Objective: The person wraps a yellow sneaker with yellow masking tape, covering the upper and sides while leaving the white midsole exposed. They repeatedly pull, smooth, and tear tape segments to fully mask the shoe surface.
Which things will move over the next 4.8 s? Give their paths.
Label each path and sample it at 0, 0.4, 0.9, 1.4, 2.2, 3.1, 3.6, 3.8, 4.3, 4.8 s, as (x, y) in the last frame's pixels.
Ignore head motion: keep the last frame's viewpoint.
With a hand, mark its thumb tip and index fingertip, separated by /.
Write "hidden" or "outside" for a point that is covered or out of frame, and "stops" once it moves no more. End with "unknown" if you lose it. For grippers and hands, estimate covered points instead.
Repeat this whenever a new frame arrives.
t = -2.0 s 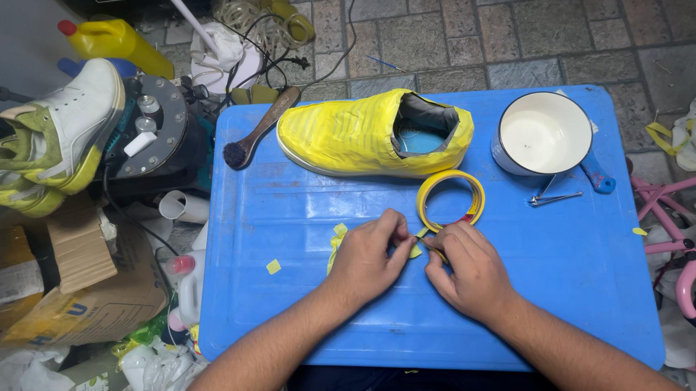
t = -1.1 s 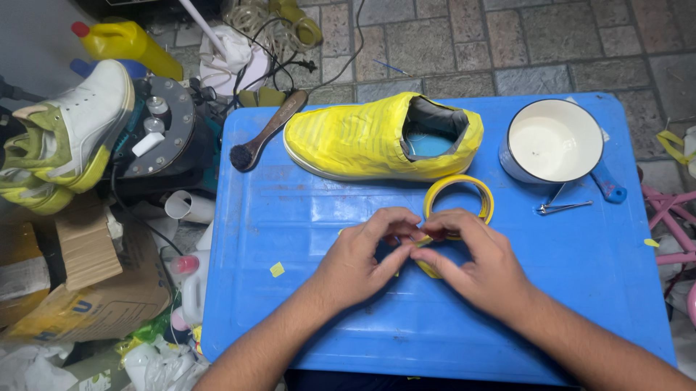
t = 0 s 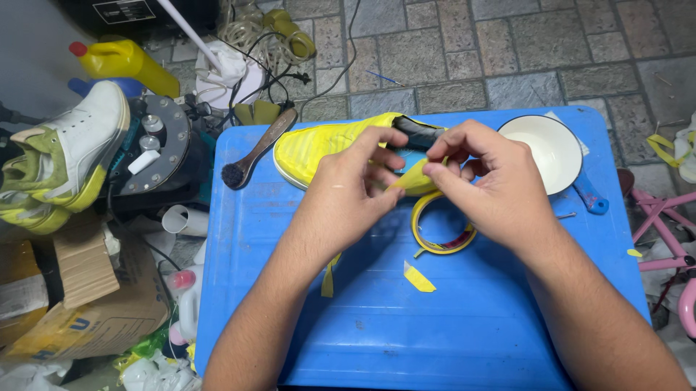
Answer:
sneaker covered in yellow tape: (353, 141) (353, 141) (353, 141) (353, 141) (379, 131) (378, 137) (382, 142) stops
short strip of yellow tape: (412, 178) (410, 174) (403, 171) (401, 172) (395, 174) (388, 170) (388, 174) (388, 175) (394, 179) (397, 181)
left hand: (399, 191)/(401, 142) (393, 176)/(387, 168) (392, 161)/(385, 153) (395, 160)/(384, 151) (395, 164)/(382, 153) (383, 167)/(378, 155) (374, 167)/(390, 155) (384, 169)/(391, 158) (374, 165)/(393, 157) (369, 173)/(392, 159)
right hand: (433, 168)/(437, 155) (428, 168)/(428, 160) (419, 179)/(420, 172) (413, 182)/(415, 177) (401, 187)/(405, 173) (395, 183)/(402, 175) (393, 187)/(402, 176) (394, 186)/(401, 177) (403, 193)/(410, 176) (414, 189)/(415, 179)

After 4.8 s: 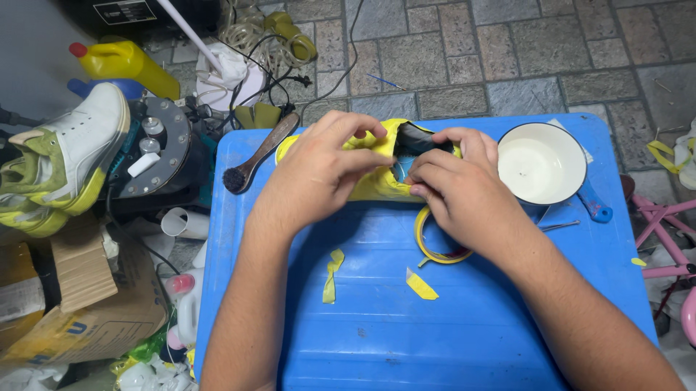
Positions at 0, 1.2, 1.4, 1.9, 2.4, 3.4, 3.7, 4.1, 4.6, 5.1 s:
sneaker covered in yellow tape: (383, 152) (370, 187) (368, 196) (351, 202) (360, 181) (344, 194) stops
roll of yellow masking tape: (443, 236) (448, 265) (487, 269) (470, 221) (450, 239) (418, 274) (415, 273) (397, 277) (416, 271) (385, 295)
short strip of yellow tape: hidden hidden hidden hidden hidden hidden hidden (398, 251) (388, 259) (387, 259)
left hand: (367, 178)/(390, 164) (391, 149)/(404, 134) (394, 159)/(411, 147) (389, 251)/(333, 182) (352, 270)/(336, 211) (411, 265)/(410, 245) (415, 266)/(407, 260) (390, 253)/(384, 250) (373, 271)/(368, 267) (379, 275)/(367, 270)
right hand: (412, 194)/(414, 183) (458, 308)/(460, 289) (498, 287)/(498, 272) (486, 238)/(474, 222) (460, 251)/(454, 230) (429, 278)/(428, 247) (434, 271)/(433, 243) (441, 264)/(436, 248) (421, 262)/(433, 242) (412, 317)/(414, 301)

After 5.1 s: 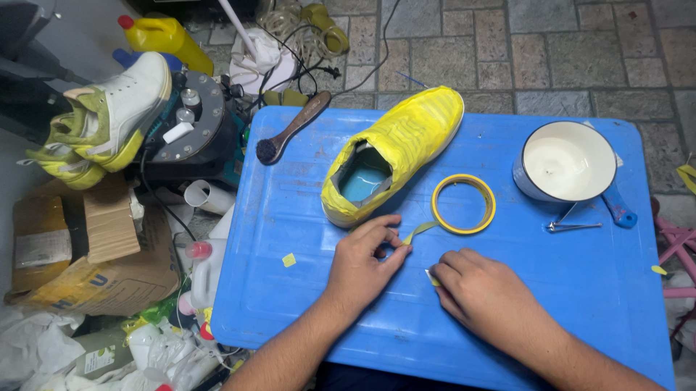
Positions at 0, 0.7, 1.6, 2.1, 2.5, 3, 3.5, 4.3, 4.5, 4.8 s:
sneaker covered in yellow tape: (394, 152) (394, 152) (394, 152) (394, 152) (394, 152) (394, 152) (394, 152) (388, 136) stops
small blade with yellow taped grip: (433, 278) (431, 232) (424, 237) (436, 242) (435, 236) stops
short strip of yellow tape: (416, 232) (416, 235) (416, 237) (426, 238) (433, 239) (387, 192) (384, 188) stops
left hand: (407, 247)/(396, 241) (409, 244)/(392, 225) (420, 242)/(415, 237) (423, 260)/(425, 243) (422, 256)/(429, 238) (379, 200)/(370, 180) (379, 200)/(365, 190) (379, 195)/(370, 189) (380, 193)/(374, 189) (370, 202)/(371, 195)
right hand: (435, 292)/(438, 276) (433, 240)/(439, 231) (430, 250)/(429, 234) (435, 253)/(434, 229) (430, 250)/(431, 233) (399, 190)/(406, 183) (395, 189)/(404, 180) (391, 181)/(401, 175) (392, 186)/(392, 173) (405, 188)/(383, 170)

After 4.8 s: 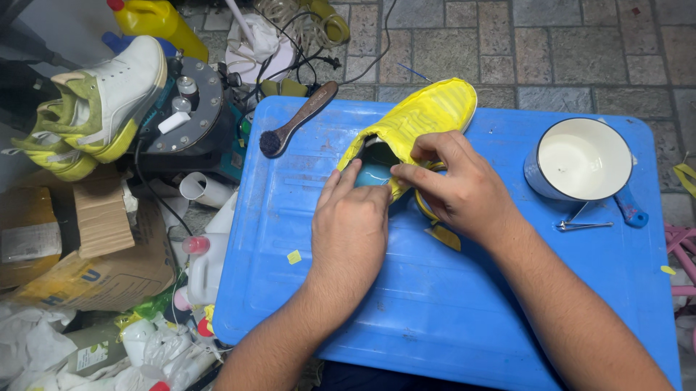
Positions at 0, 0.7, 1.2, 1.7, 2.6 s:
sneaker covered in yellow tape: (405, 136) (406, 140) (415, 134) (404, 154) (422, 169)
roll of yellow masking tape: (431, 205) (431, 205) (431, 205) (459, 198) (590, 249)
left hand: (382, 203)/(383, 196) (401, 193)/(393, 184) (405, 200)/(388, 185) (369, 169)/(354, 162) (348, 144)/(367, 150)
right hand: (419, 189)/(398, 171) (420, 187)/(400, 170) (416, 185)/(398, 163) (444, 236)/(449, 215) (557, 277)/(570, 262)

